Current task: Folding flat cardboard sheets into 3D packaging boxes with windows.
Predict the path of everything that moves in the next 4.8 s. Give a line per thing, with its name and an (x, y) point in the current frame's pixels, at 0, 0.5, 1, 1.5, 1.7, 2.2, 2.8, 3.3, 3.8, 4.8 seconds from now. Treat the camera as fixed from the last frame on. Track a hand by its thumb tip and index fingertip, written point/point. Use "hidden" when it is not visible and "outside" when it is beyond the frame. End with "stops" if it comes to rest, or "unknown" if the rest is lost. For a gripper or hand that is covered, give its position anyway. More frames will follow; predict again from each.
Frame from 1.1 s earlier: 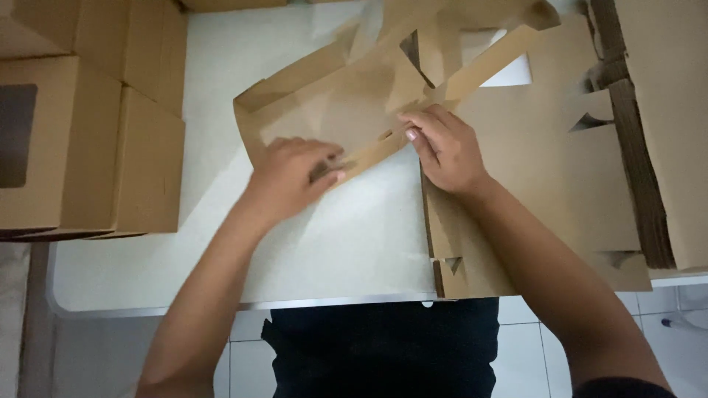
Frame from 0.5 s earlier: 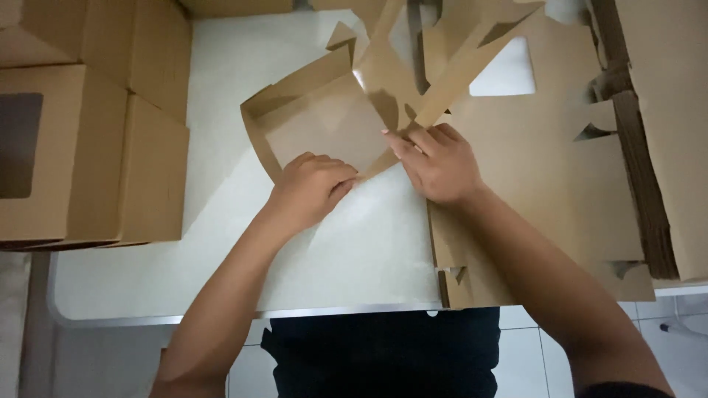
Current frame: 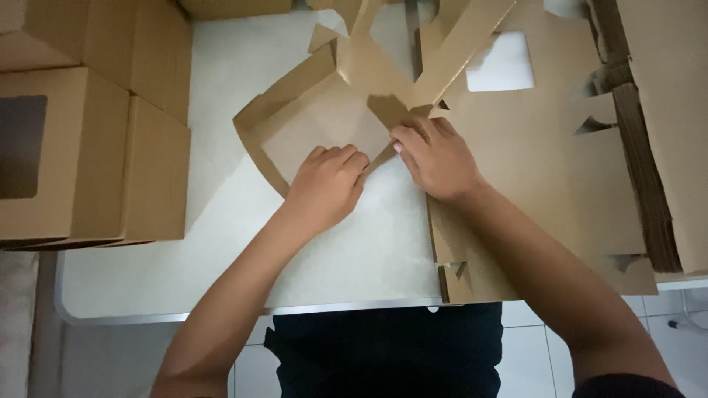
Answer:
partly folded brown cardboard box with window lid: (367, 88) (364, 97) (356, 102) (354, 104) (353, 102) (351, 145) (359, 128) (361, 129) (360, 133) (353, 132)
left hand: (359, 172)/(360, 176) (373, 165)/(377, 170) (369, 172)/(370, 179) (363, 176)/(362, 184) (349, 169)/(353, 165) (266, 138)/(266, 124) (285, 145)/(292, 122) (292, 139)/(301, 125) (301, 155)/(312, 151) (301, 157)/(304, 154)
right hand: (398, 146)/(392, 135) (402, 143)/(394, 130) (394, 160)/(373, 149) (392, 165)/(374, 158) (391, 169)/(376, 169) (410, 149)/(414, 163) (429, 126)/(425, 143) (416, 134)/(418, 150) (417, 134)/(420, 150) (417, 140)/(402, 138)

